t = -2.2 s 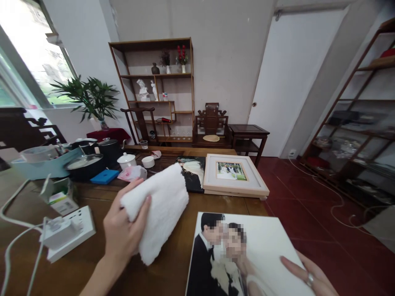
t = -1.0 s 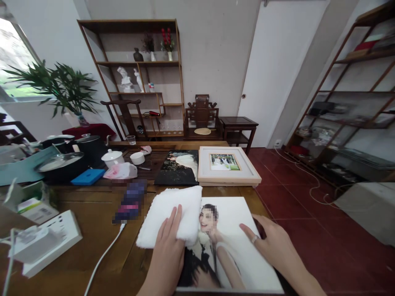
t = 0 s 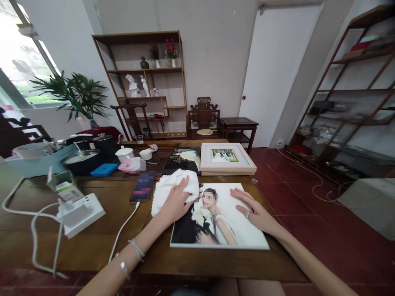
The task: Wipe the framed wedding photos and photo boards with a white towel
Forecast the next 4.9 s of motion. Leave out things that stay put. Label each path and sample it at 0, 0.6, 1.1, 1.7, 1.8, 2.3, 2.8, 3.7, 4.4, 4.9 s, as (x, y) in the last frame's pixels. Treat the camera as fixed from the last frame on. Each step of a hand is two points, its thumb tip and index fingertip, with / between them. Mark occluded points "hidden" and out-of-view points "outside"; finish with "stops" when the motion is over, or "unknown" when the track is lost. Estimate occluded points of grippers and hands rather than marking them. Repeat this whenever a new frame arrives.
white towel: (174, 191) (174, 188) (176, 214) (180, 195) (180, 188) (192, 242) (185, 204) (201, 208) (197, 194) (212, 216)
left hand: (191, 200)/(192, 199) (186, 199)/(192, 197) (188, 234)/(194, 235) (191, 210)/(198, 207) (192, 201)/(198, 199) (210, 288)/(214, 282) (199, 223)/(203, 221) (220, 234)/(222, 228) (215, 210)/(220, 210) (232, 244)/(235, 238)

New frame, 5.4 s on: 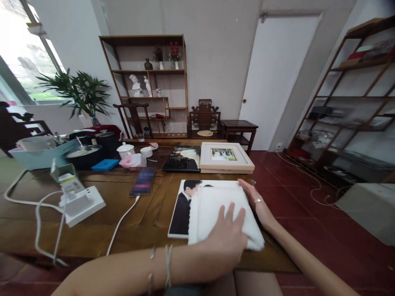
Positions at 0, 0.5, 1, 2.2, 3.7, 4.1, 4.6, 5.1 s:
white towel: (222, 214) (176, 201) (180, 185) (180, 239) (188, 230) (185, 192) (200, 230) (194, 184)
left hand: (242, 251)/(240, 240) (190, 216)/(194, 217) (193, 197)/(197, 196) (195, 276)/(195, 270) (200, 267)/(201, 264) (202, 213)/(203, 205) (208, 263)/(217, 253) (204, 197)/(212, 193)
right hand: (251, 188)/(239, 179) (231, 200)/(227, 191) stops

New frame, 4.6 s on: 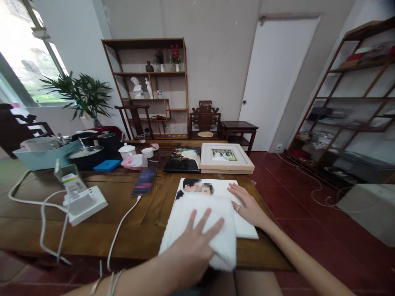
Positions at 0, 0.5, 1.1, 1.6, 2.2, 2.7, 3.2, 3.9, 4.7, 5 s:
white towel: (201, 229) (194, 184) (205, 206) (220, 205) (182, 188) (186, 242) (181, 183) (185, 206) (178, 198) (183, 235)
left hand: (208, 261)/(217, 251) (205, 197)/(212, 193) (221, 231)/(224, 224) (237, 229)/(237, 222) (195, 202)/(202, 198) (200, 283)/(207, 275) (190, 193)/(196, 192) (192, 229)/(203, 226) (188, 216)/(195, 213) (195, 270)/(198, 264)
right hand: (230, 201)/(225, 190) (230, 199)/(226, 190) (231, 197)/(227, 188) (245, 185)/(234, 179) (230, 197)/(227, 186) (229, 199)/(227, 187) stops

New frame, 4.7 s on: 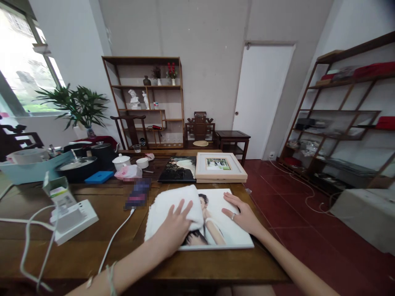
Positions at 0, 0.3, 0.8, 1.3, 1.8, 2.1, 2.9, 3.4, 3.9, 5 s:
white towel: (174, 210) (179, 249) (180, 194) (190, 222) (191, 201) (203, 242) (210, 239) (211, 198) (206, 252) (177, 205)
left hand: (184, 228)/(190, 225) (191, 288)/(194, 280) (193, 206)/(199, 204) (202, 251)/(212, 245) (204, 220)/(209, 216) (219, 277)/(221, 268) (229, 278)/(227, 266) (226, 210)/(226, 205) (228, 294)/(224, 285) (188, 221)/(193, 220)
right hand: (223, 210)/(222, 196) (223, 211)/(222, 195) (222, 212)/(221, 197) (222, 212)/(221, 196) (224, 209)/(222, 196) (227, 205)/(221, 197) (231, 208)/(221, 198) (238, 195)/(229, 188) (225, 208)/(222, 196) (224, 210)/(222, 196)

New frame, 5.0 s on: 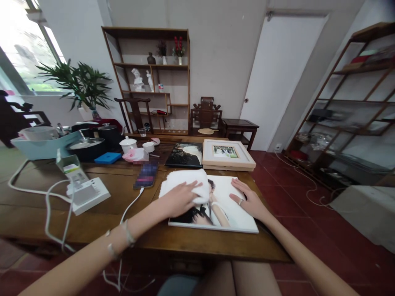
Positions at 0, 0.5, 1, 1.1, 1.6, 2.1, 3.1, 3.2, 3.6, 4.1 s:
white towel: (185, 187) (189, 208) (186, 179) (186, 178) (188, 225) (195, 180) (203, 193) (208, 212) (209, 199) (227, 204)
left hand: (195, 203)/(200, 203) (202, 234)/(202, 232) (194, 192)/(199, 193) (199, 191)/(203, 189) (201, 260)/(205, 247) (213, 198)/(211, 192) (223, 216)/(221, 210) (228, 242)/(225, 235) (230, 220)/(227, 215) (248, 228)/(243, 222)
right hand: (231, 195)/(229, 183) (231, 195)/(229, 183) (231, 195)/(229, 183) (231, 195)/(229, 183) (231, 195)/(229, 183) (231, 195)/(230, 183) (236, 191)/(229, 182) (236, 191)/(229, 182) (236, 191)/(229, 182) (249, 181)/(241, 174)

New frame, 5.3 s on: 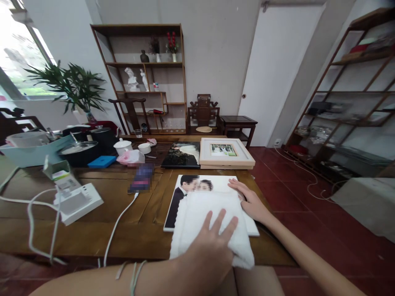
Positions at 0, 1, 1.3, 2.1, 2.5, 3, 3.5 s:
white towel: (210, 225) (205, 215) (196, 182) (189, 182) (187, 207) (182, 185) (183, 200)
left hand: (234, 259)/(230, 251) (225, 248)/(225, 241) (213, 196)/(216, 194) (208, 197)/(210, 196) (206, 235)/(206, 233) (191, 201)/(198, 202) (199, 225)/(201, 224)

